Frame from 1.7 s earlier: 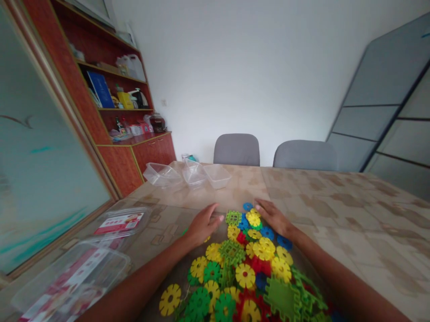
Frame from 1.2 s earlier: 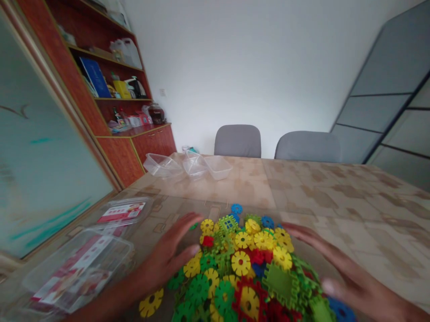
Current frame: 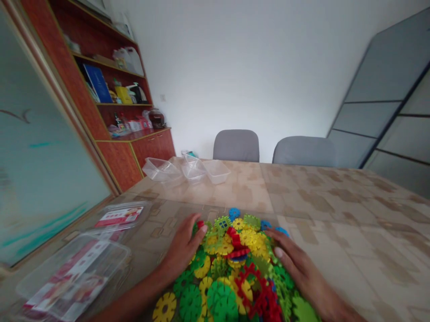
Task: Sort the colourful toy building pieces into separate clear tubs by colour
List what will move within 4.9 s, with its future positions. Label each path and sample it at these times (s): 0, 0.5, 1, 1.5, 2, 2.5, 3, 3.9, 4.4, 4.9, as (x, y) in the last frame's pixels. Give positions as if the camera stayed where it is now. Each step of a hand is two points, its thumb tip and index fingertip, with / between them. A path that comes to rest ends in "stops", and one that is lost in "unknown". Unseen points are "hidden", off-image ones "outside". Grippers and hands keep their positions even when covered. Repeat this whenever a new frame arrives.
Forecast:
clear plastic tub: (217, 171) (217, 171) (217, 171) (217, 171) (217, 169) (225, 175) (242, 172) (304, 189) stops
clear plastic tub: (193, 165) (193, 165) (193, 165) (193, 165) (193, 165) (193, 165) (193, 165) (193, 165) (209, 167) (226, 169)
pile of colourful toy pieces: (236, 270) (237, 259) (235, 253) (238, 241) stops
left hand: (204, 226)/(204, 215) (226, 219)/(227, 209) (218, 215)/(225, 208) (210, 200)/(216, 192) (211, 204)/(219, 196) (212, 204)/(219, 195) (213, 205)/(221, 197) (206, 189)/(214, 181) unknown
right hand: (275, 252)/(265, 234) (245, 213)/(239, 208) (242, 210)/(233, 217) (235, 189)/(231, 182) (221, 179)/(221, 174) (238, 173)/(240, 171) (246, 183)/(244, 183) (289, 190)/(288, 186) (281, 194)/(276, 197) (277, 194)/(269, 190)

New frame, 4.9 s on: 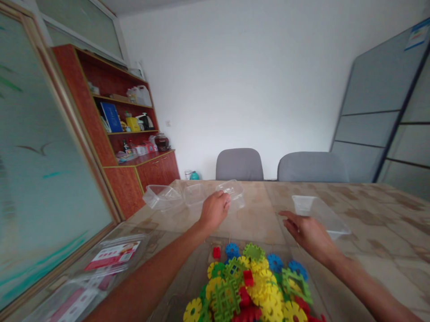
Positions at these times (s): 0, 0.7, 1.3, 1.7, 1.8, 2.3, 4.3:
clear plastic tub: (228, 193) (256, 201) (260, 200) (257, 195) (260, 193) stops
clear plastic tub: (195, 196) (195, 196) (195, 193) (229, 212) (228, 213) (244, 216) (269, 223)
left hand: (226, 203)/(228, 204) (229, 212)/(233, 204) (216, 205)/(214, 200) (229, 202)/(230, 199) (219, 200)/(219, 195) (226, 214)/(227, 207) (156, 188)/(148, 188)
right hand: (286, 222)/(278, 216) (275, 223)/(270, 207) (275, 215)/(275, 204) (272, 219)/(269, 203) (268, 218)/(264, 205) (261, 211)/(261, 200) (262, 208)/(252, 202)

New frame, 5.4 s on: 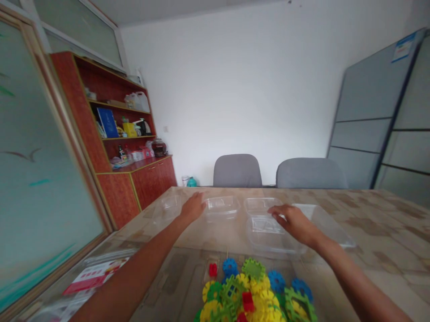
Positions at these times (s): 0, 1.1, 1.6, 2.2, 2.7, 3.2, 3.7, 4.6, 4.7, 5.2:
clear plastic tub: (168, 207) (170, 206) (164, 195) (221, 230) stops
left hand: (210, 200)/(209, 195) (175, 210)/(175, 203) (150, 217)/(155, 215) (201, 230)/(205, 237) (217, 252)/(222, 247) (224, 251)/(227, 249) (220, 248)/(224, 247) (203, 240)/(201, 226) (204, 243)/(202, 227) (199, 240)/(199, 228)
right hand: (276, 213)/(267, 213) (288, 213)/(280, 213) (289, 211)/(279, 211) (288, 213)/(279, 214) (292, 225)/(293, 226) (294, 224)/(293, 219) (294, 218)/(291, 219) (317, 234)/(314, 232) (318, 240)/(314, 237) (317, 236)/(312, 237)

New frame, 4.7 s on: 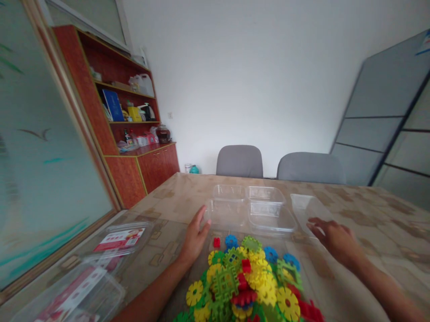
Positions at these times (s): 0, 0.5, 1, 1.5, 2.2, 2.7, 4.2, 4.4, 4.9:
left hand: (209, 221)/(207, 208) (204, 218)/(204, 208) (203, 217)/(206, 212) (203, 216)/(206, 212) (204, 215)/(206, 212) (202, 217)/(205, 210) (202, 218)/(208, 209) (219, 228)/(227, 222) (228, 294)/(235, 278)
right hand: (310, 225)/(307, 223) (310, 222)/(305, 223) (300, 228)/(301, 237) (310, 222)/(308, 224) (310, 225)/(303, 224) (293, 213)/(283, 207) (277, 227)/(269, 224) (297, 291)/(279, 270) (274, 309)/(269, 317)

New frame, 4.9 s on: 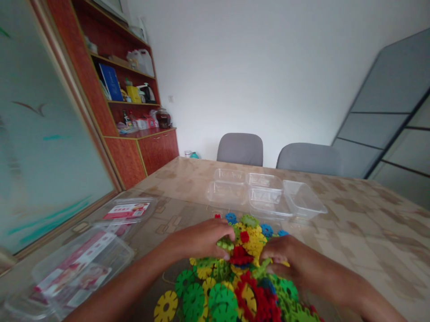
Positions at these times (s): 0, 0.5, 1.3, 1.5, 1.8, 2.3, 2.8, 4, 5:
light green square toy pieces: (226, 244) (229, 236) (235, 248) (243, 281) (246, 289) (252, 303) (258, 318) (246, 265) (239, 257)
light green square toy plate: hidden hidden outside outside (294, 307) (295, 300) (297, 316) (299, 313) (294, 280)
left hand: (227, 257)/(234, 245) (228, 230)/(240, 232) (243, 263)/(255, 250) (253, 316)/(265, 283) outside outside outside/(277, 304) (256, 286)/(259, 250) (242, 281)/(250, 242)
right hand: (268, 268)/(263, 274) (286, 229)/(288, 236) (281, 259)/(287, 269) (292, 291)/(286, 290) outside/(276, 276) outside/(270, 269) outside/(279, 296) outside/(281, 291) (299, 296)/(278, 257)

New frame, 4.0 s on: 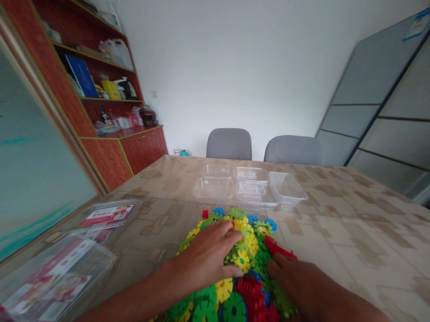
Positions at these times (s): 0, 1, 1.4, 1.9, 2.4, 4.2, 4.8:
light green square toy pieces: (232, 256) (226, 249) (225, 239) (227, 239) (227, 247) (246, 180) (246, 180)
light green square toy plate: (281, 293) (278, 265) (279, 261) (279, 265) (277, 259) (250, 181) (250, 181)
left hand: (241, 274)/(243, 240) (228, 272)/(236, 234) (227, 239)/(230, 226) (231, 250)/(231, 233) (224, 263)/(236, 237) (228, 177)/(232, 172) (208, 254)/(222, 230)
right hand: (289, 319)/(265, 276) (281, 278)/(263, 245) (280, 272)/(262, 248) (288, 281)/(264, 241) (284, 271)/(261, 241) (248, 173)/(247, 170) (283, 231)/(274, 227)

